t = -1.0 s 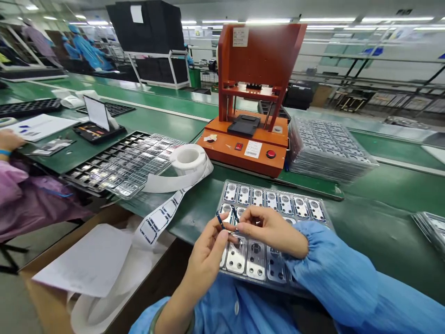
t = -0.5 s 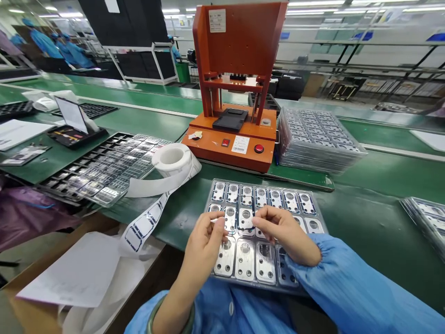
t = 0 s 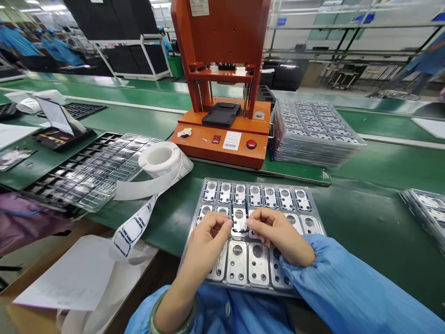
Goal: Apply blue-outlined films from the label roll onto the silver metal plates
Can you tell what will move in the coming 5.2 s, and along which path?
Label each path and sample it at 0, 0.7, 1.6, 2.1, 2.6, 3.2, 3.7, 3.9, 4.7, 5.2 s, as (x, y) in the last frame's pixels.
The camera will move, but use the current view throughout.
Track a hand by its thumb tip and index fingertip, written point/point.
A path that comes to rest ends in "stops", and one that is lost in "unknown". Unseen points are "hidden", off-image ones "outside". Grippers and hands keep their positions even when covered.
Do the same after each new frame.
blue-outlined film: (238, 225) (239, 224) (238, 224) (238, 224) (239, 224) (239, 225) (239, 225) (239, 225) (241, 213) (239, 218)
silver metal plate: (238, 220) (238, 220) (238, 220) (238, 220) (238, 220) (238, 220) (238, 220) (238, 220) (242, 208) (239, 214)
left hand: (231, 222)/(231, 227) (230, 222)/(231, 228) (232, 226)/(233, 231) (231, 226)/(233, 231) (231, 227)/(233, 231) (230, 229)/(233, 232) (229, 230)/(232, 233) (229, 229)/(232, 233) (226, 225)/(228, 215) (236, 223)/(232, 215)
right hand: (244, 222)/(251, 228) (245, 220)/(250, 228) (245, 227)/(245, 234) (245, 227)/(244, 234) (246, 228)/(245, 235) (248, 230)/(247, 236) (249, 231)/(249, 236) (248, 232)/(250, 237) (249, 221)/(252, 223) (249, 225)/(250, 229)

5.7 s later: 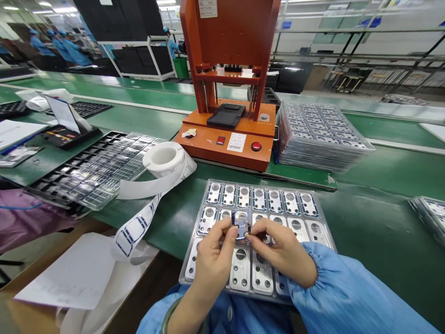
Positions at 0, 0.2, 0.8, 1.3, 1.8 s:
blue-outlined film: (241, 227) (240, 230) (236, 241) (235, 247) (239, 250)
silver metal plate: (241, 225) (240, 228) (236, 239) (235, 245) (238, 249)
left hand: (235, 230)/(236, 224) (232, 233)/(236, 229) (224, 235)/(230, 233) (221, 238)/(231, 237) (226, 236)/(232, 249)
right hand: (251, 236)/(251, 240) (250, 239)/(252, 245) (245, 251)/(249, 257) (245, 260)/(247, 261) (261, 255)/(250, 262)

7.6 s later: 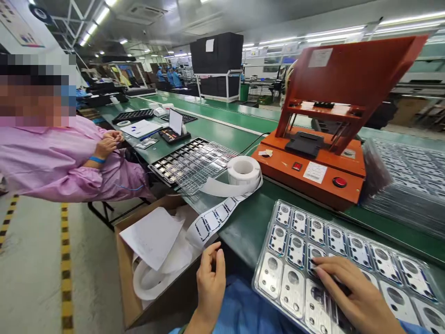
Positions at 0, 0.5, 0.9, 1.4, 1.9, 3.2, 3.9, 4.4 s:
blue-outlined film: hidden hidden hidden (200, 226) (199, 226) (295, 269) (303, 272) (307, 264)
left hand: (220, 252)/(219, 245) (199, 233)/(199, 229) (210, 226)/(209, 223) (204, 227)/(199, 225) (201, 229)/(196, 230) (279, 264)/(287, 268) (285, 267)/(292, 262) (276, 260)/(281, 243)
right hand: (320, 276)/(317, 274) (310, 278)/(308, 275) (296, 283)/(291, 282) (302, 287)/(295, 286) (314, 298)/(302, 297) (314, 283)/(306, 270) (320, 279)/(318, 292) (337, 282)/(336, 294)

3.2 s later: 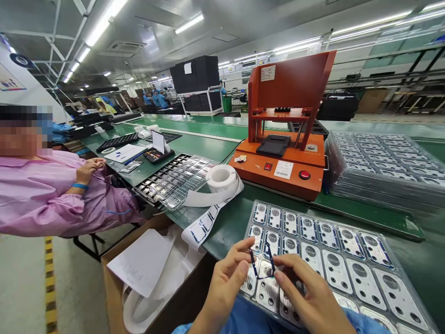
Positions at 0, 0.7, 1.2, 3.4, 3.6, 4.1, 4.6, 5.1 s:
blue-outlined film: (262, 263) (269, 266) (270, 257) (352, 292) (345, 273) (318, 256) (314, 257) (313, 257)
left hand: (245, 262)/(255, 264) (252, 264)/(260, 258) (245, 258)/(245, 241) (337, 285)/(339, 292) (325, 268)/(329, 279) (311, 255)/(312, 262) (306, 257)/(308, 265) (306, 257)/(308, 264)
right hand: (279, 273)/(273, 263) (282, 269)/(283, 281) (295, 268)/(294, 280) unknown

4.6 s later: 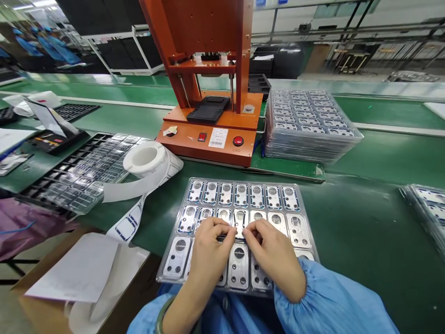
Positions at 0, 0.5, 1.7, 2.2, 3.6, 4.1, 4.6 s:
blue-outlined film: (240, 226) (240, 227) (239, 226) (240, 226) (238, 228) (238, 231) (220, 233)
silver metal plate: (240, 223) (240, 223) (240, 223) (240, 223) (240, 223) (240, 226) (224, 228)
left hand: (232, 229)/(235, 235) (232, 229)/(235, 234) (232, 229)/(235, 232) (231, 231)/(235, 231) (235, 244)/(239, 233) (232, 243)/(236, 234) (203, 251)/(209, 240)

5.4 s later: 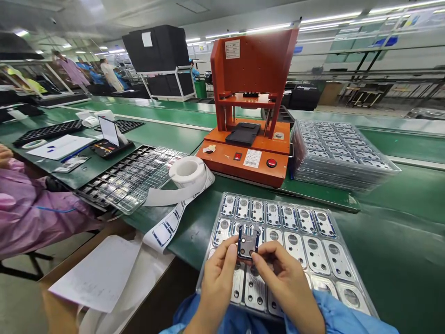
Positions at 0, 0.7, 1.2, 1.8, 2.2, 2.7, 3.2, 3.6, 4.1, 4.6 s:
blue-outlined film: (248, 244) (244, 248) (240, 260) (239, 266) (238, 269) (242, 268) (243, 268) (241, 268) (253, 266) (253, 266)
silver metal plate: (248, 242) (244, 246) (240, 258) (238, 265) (237, 268) (241, 268) (242, 267) (240, 267) (253, 266) (253, 267)
left hand: (235, 246)/(239, 237) (237, 250)/(237, 242) (233, 253)/(238, 252) (229, 252)/(236, 254) (225, 254)/(238, 257) (231, 251)/(241, 257) (230, 249)/(240, 256) (230, 249)/(240, 257) (242, 258)/(250, 274) (248, 260)/(255, 280)
right hand: (254, 255)/(255, 258) (253, 260)/(253, 265) (251, 271)/(252, 279) (249, 283)/(251, 290) (249, 283)/(251, 291) (258, 276)/(253, 289) (262, 273)/(254, 266) (249, 273)/(253, 289) (259, 261)/(261, 279) (258, 261)/(259, 280)

